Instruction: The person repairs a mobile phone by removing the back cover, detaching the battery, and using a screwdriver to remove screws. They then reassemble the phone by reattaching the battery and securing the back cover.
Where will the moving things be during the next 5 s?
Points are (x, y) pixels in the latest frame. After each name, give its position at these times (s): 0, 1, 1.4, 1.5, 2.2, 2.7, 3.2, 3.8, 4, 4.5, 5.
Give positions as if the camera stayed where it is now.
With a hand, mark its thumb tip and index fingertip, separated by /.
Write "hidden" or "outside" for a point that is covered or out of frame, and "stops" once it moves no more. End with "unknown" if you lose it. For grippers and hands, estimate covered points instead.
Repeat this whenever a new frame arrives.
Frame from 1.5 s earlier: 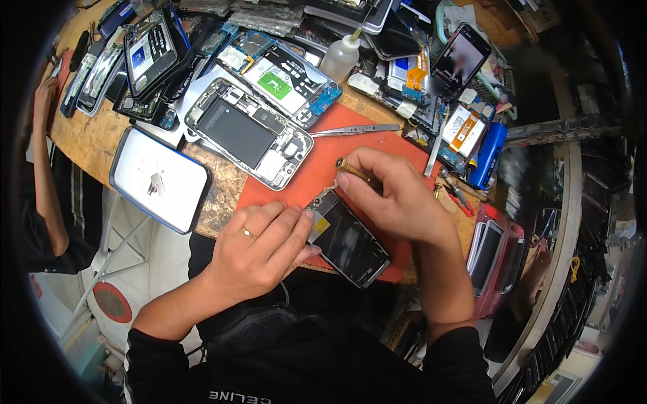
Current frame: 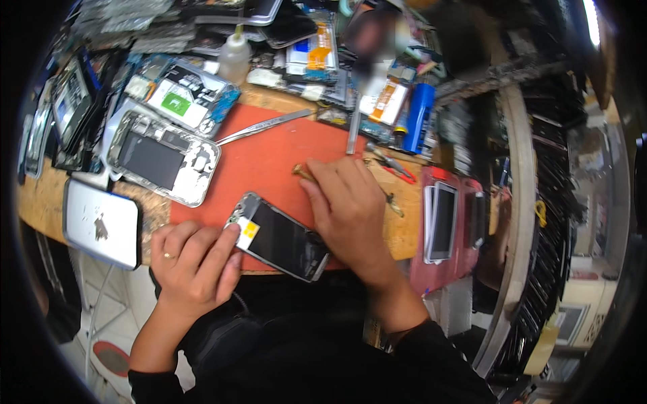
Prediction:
brass screwdriver: (306, 175) (283, 187) (266, 196) stops
brass screwdriver: hidden (270, 189) (153, 173) (154, 172) (174, 179) (288, 213) (285, 216) (283, 218) stops
left hand: (230, 255)/(232, 229) (257, 247)/(249, 226) (263, 247)/(257, 232) (263, 247)/(258, 232) (253, 245)/(251, 230) (245, 245)/(245, 225) stops
right hand: (316, 183)/(318, 164) (263, 189)/(273, 117) (149, 180)/(126, 159) (152, 179)/(128, 156) (165, 185)/(151, 154) (283, 208)/(288, 174) (279, 213)/(279, 182) (279, 213)/(277, 184) (278, 214)/(275, 185) stops

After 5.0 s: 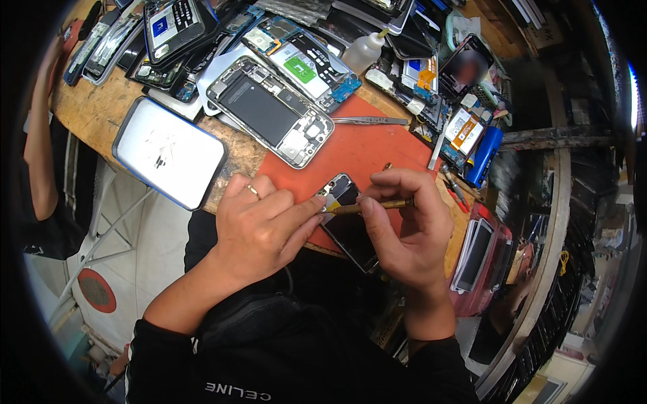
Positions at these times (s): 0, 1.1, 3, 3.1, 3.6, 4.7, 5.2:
brass screwdriver: (369, 206) (348, 191) (266, 185) (275, 189) (314, 203) (317, 208) (353, 197)
left hand: (313, 221)/(321, 201) (307, 218)/(320, 199) (234, 192)/(229, 181) (238, 193)/(234, 182) (261, 198)/(257, 191) (265, 202)/(261, 193) (274, 221)/(271, 206)
right hand: (364, 202)/(372, 175) (353, 192)/(348, 164) (277, 178)/(255, 137) (285, 182)/(267, 140) (319, 195)/(311, 156) (319, 200)/(308, 163) (357, 189)/(351, 155)

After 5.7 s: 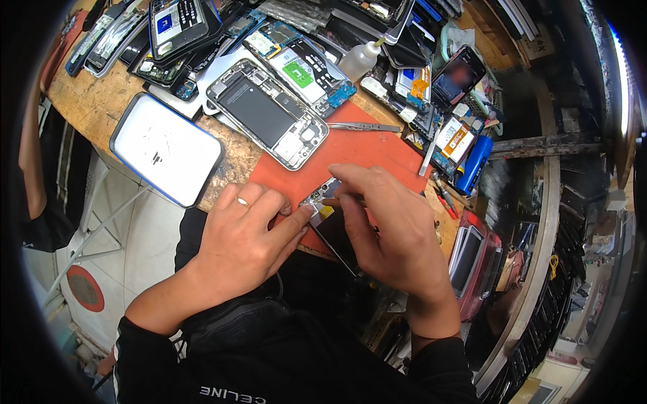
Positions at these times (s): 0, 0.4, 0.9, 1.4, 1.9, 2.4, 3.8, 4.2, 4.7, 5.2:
brass screwdriver: (336, 201) (325, 203) hidden hidden hidden (332, 197) (256, 137) (279, 167) (308, 192) (306, 205)
left hand: (293, 232)/(306, 210) (294, 230)/(307, 210) (296, 230)/(307, 208) (295, 231)/(307, 208) (294, 230)/(307, 208) (296, 230)/(307, 213) (199, 191)/(194, 177) (224, 192)/(220, 177) (242, 203)/(238, 194) (249, 206)/(247, 198)
right hand: (344, 202)/(335, 168) (336, 211)/(316, 181) (334, 208)/(325, 180) (333, 222)/(322, 197) (328, 218)/(322, 193) (335, 218)/(323, 180) (256, 139)/(252, 109) (282, 171)/(279, 133) (307, 194)/(308, 155) (310, 208)/(308, 177)

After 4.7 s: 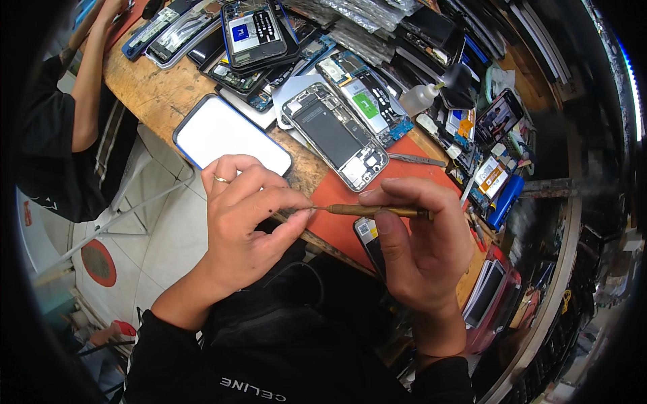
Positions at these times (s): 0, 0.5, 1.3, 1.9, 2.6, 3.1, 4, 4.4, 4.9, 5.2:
brass screwdriver: (374, 211) (372, 222) (374, 224) (372, 223) (406, 218) (389, 219) hidden hidden hidden hidden
left hand: (301, 213)/(301, 205) (308, 217)/(309, 210) (310, 220)/(311, 215) (309, 219)/(310, 214) (340, 252)/(357, 228) (337, 250)/(355, 228) (339, 249)/(356, 226) (339, 248)/(359, 226) (349, 240)/(361, 223) (347, 242)/(363, 223)
right hand: (370, 213)/(381, 180) (372, 225)/(380, 199) (374, 226)/(381, 201) (373, 226)/(378, 203) (407, 218)/(410, 200) (394, 226)/(392, 209) (387, 222)/(390, 203) (391, 228)/(391, 204) (392, 226)/(394, 211) (390, 234)/(389, 221)

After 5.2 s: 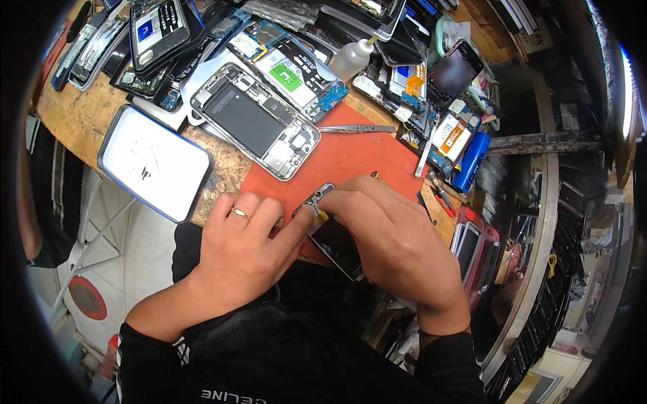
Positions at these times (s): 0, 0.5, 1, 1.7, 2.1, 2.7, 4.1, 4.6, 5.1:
black phone screen assembly: (335, 234) (333, 235) (329, 234) (349, 241) (364, 237) (374, 232) (364, 225) (407, 256) (408, 249)
brass screwdriver: hidden (333, 206) hidden hidden hidden hidden (392, 200) (482, 285) (463, 264)
left hand: (295, 232)/(307, 210) (291, 235)/(306, 213) (288, 236)/(305, 213) (304, 236)/(310, 193) (328, 224)/(333, 203) (353, 232)/(364, 215) (349, 222)/(354, 213) (357, 227)/(376, 220) (362, 222)/(385, 213)
right hand: (336, 222)/(329, 209) (334, 213)/(336, 197) (338, 211)/(323, 174) (335, 272)/(374, 222) (336, 233)/(391, 216) (331, 215)/(387, 198) (377, 205)/(371, 200) (431, 269)/(467, 259) (399, 247)/(439, 241)

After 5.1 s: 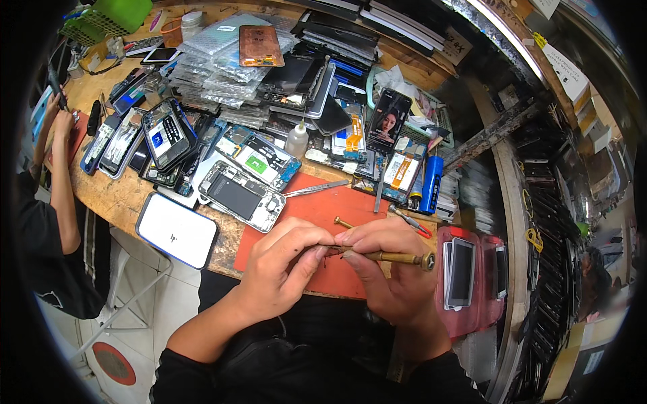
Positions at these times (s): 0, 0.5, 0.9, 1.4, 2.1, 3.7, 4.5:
black phone screen assembly: (330, 249) (327, 248) (327, 247) (317, 244) (309, 259) (326, 294) (326, 294)
brass screwdriver: (389, 258) (383, 259) (382, 251) (428, 232) (390, 212) stops
left hand: (319, 249)/(330, 238) (317, 248)/(329, 235) (317, 246)/(328, 235) (316, 238)/(323, 228) (276, 223)/(283, 216) (304, 250)/(310, 248) (311, 269)/(310, 253)
right hand: (337, 256)/(354, 241) (333, 253)/(347, 241) (334, 252)/(347, 240) (389, 228)/(399, 210) (313, 288)/(315, 275) (324, 278)/(328, 293) (321, 288)/(335, 294)

